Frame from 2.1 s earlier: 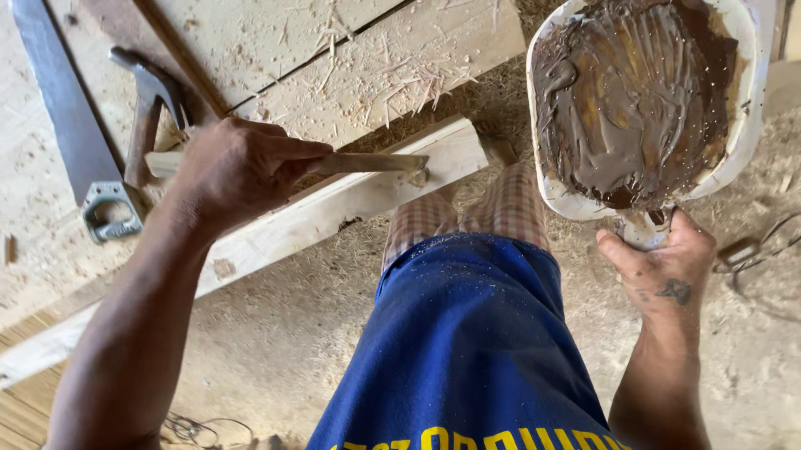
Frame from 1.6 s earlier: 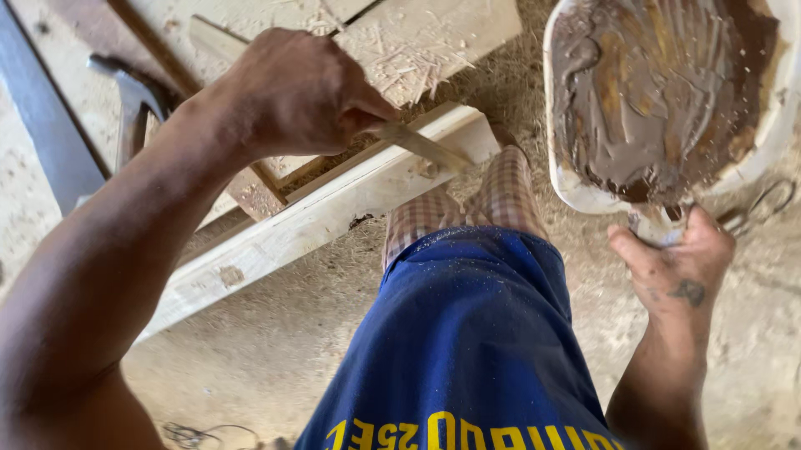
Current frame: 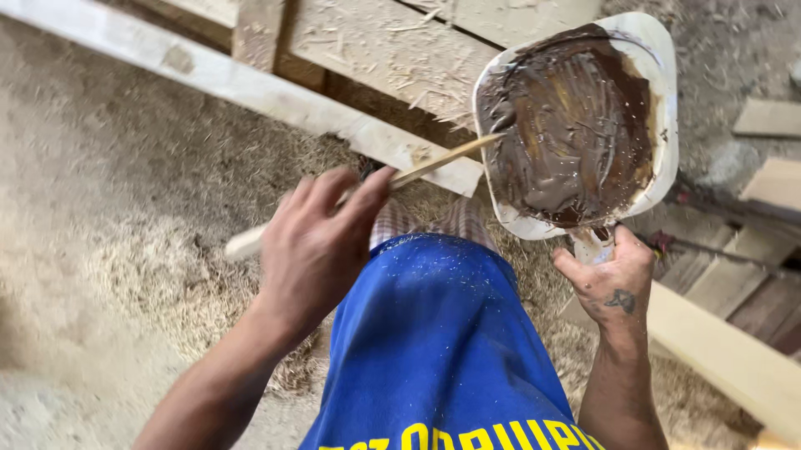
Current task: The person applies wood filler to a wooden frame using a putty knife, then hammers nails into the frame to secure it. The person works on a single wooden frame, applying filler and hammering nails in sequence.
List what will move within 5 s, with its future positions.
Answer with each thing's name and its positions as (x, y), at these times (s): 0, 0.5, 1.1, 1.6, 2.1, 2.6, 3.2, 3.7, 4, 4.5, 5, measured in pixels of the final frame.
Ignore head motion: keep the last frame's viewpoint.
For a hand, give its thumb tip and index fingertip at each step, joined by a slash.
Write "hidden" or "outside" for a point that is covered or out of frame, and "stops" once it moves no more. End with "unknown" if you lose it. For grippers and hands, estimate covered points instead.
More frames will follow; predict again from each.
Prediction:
flat wooden applicator stick: (390, 183) (354, 210) outside outside (217, 223) (152, 168) (182, 211) (137, 180) (70, 87) outside outside
white handled tray of brown filler: (576, 127) (570, 121) (487, 60) outside (367, 14) (377, 37) (362, 47) (369, 59) outside outside outside
left hand: (373, 203)/(383, 174) (354, 236)/(378, 188) outside outside (223, 234)/(220, 212) (158, 183)/(152, 156) (177, 211)/(180, 187) (146, 197)/(135, 169) (86, 113)/(68, 76) outside outside
right hand: (558, 247)/(582, 230) (550, 240)/(582, 239) (497, 210)/(509, 202) (391, 181)/(407, 164) (396, 191)/(406, 161) (390, 210)/(400, 182) (384, 208)/(393, 192) (380, 221)/(389, 194) (341, 190)/(361, 171) (21, 76)/(55, 51) outside

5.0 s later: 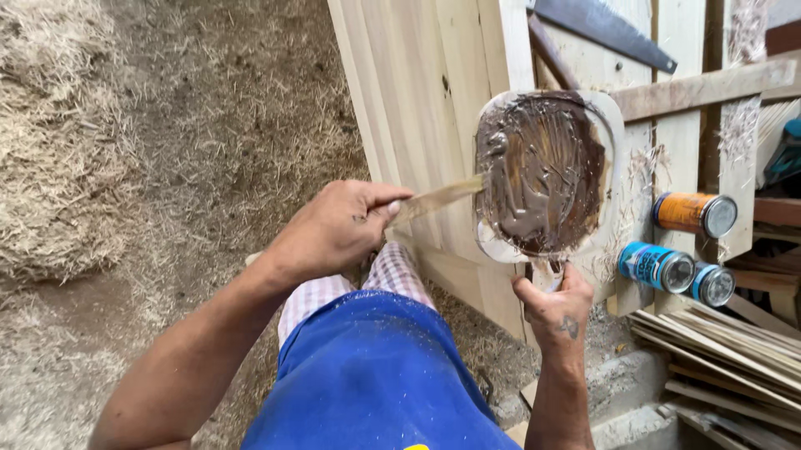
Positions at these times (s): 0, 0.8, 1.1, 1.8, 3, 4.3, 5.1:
flat wooden applicator stick: (400, 210) (436, 110) (453, 106) (452, 14) outside outside outside
white handled tray of brown filler: (546, 175) (681, 71) (649, 76) outside outside outside outside
left hand: (394, 207)/(413, 197) (437, 122)/(439, 99) (454, 121)/(456, 93) (448, 30)/outside outside outside outside
right hand: (518, 276)/(532, 268) (622, 185)/(633, 175) (614, 181)/(623, 166) (577, 32)/(581, 43) outside outside outside

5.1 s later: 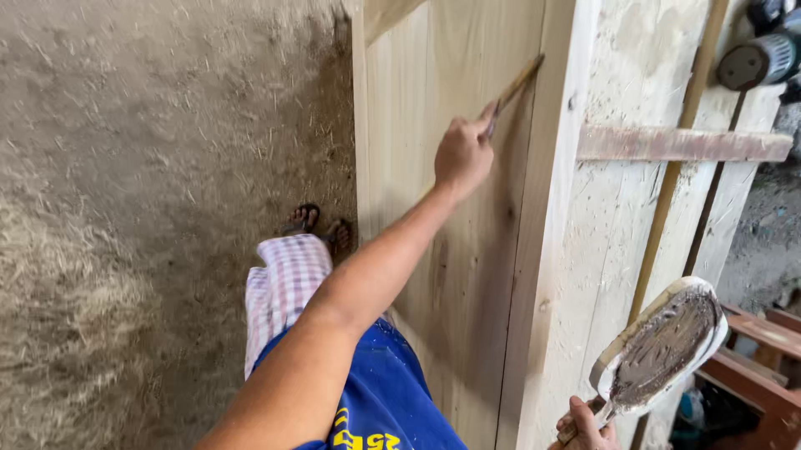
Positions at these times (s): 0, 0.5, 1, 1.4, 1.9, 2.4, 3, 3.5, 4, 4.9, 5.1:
flat wooden applicator stick: (497, 110) (482, 77) (460, 22) (265, 400) outside (480, 448) (480, 350) (470, 369) outside outside outside
white handled tray of brown filler: (661, 346) (629, 323) (526, 354) (416, 428) outside outside outside outside outside outside outside
left hand: (480, 141)/(490, 122) (468, 101)/(481, 68) (440, 42)/(456, 29) (265, 424)/(296, 403) outside outside/(485, 443) (481, 360)/(485, 359) (471, 372)/(473, 378) outside outside outside
right hand: (576, 392)/(586, 386) (544, 366)/(559, 358) (445, 409)/(460, 414) outside outside outside outside outside outside outside outside

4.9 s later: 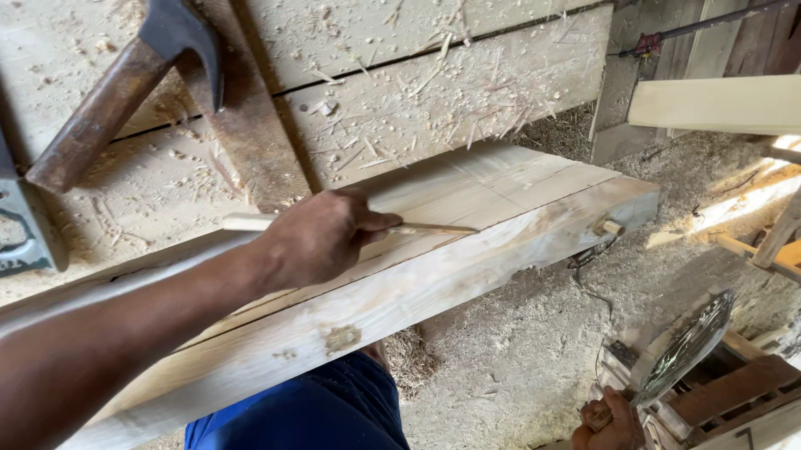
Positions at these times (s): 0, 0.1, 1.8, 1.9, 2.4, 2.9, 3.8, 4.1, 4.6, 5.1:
flat wooden applicator stick: (369, 226) (401, 209) outside (4, 345) (400, 274) (230, 314) outside outside outside outside
white handled tray of brown filler: (683, 346) (700, 336) hidden (639, 125) (506, 70) (432, 3) outside outside outside outside
left hand: (384, 235)/(401, 223) (410, 219)/(423, 213) outside (46, 357)/(5, 338) (412, 270)/(405, 261) (245, 306)/(250, 270) outside outside outside outside

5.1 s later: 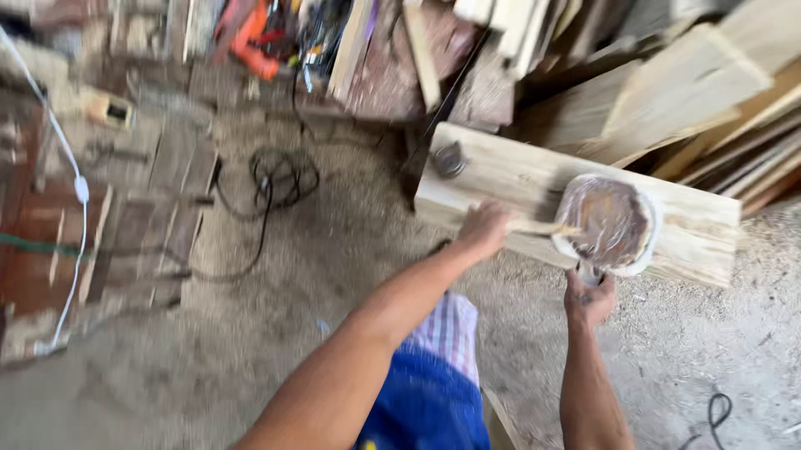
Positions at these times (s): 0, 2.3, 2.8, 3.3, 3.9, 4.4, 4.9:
small bunch of nails: hidden hidden (206, 20) (277, 82) (336, 120) (362, 142) (341, 144)
left hand: (502, 233)/(512, 225) (210, 36)/(211, 34) (202, 17)/(201, 10) (265, 85)/(271, 78) (267, 88)/(272, 91) (219, 38)/(218, 33) outside
right hand: (570, 272)/(592, 269) (450, 289)/(456, 300) (457, 270)/(458, 277) (298, 94)/(301, 95) (344, 110)/(342, 115) (370, 138)/(372, 141) (351, 129)/(351, 130)

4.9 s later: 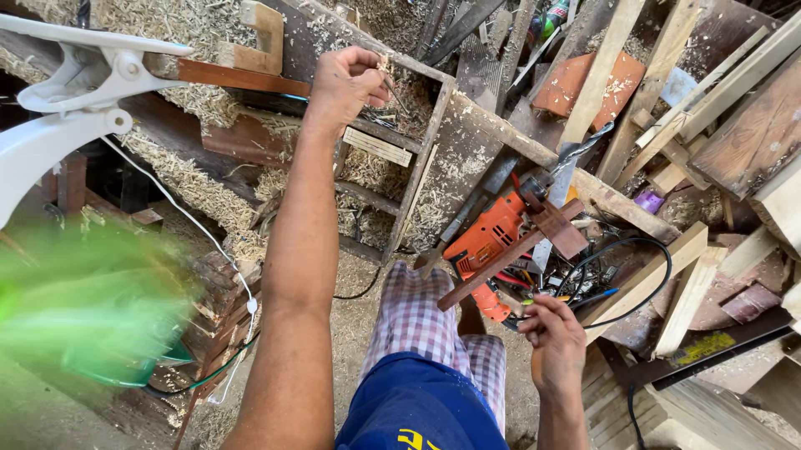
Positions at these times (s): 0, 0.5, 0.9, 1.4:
small bunch of nails: (523, 314) (472, 246) (500, 262) (511, 359)
left hand: (384, 67)/(387, 62) (458, 245)/(462, 240) (411, 204)/(411, 201) (502, 357)/(498, 356)
right hand: (542, 304)/(537, 292) (482, 248)/(478, 242) (507, 265)/(504, 256) (514, 360)/(518, 357)

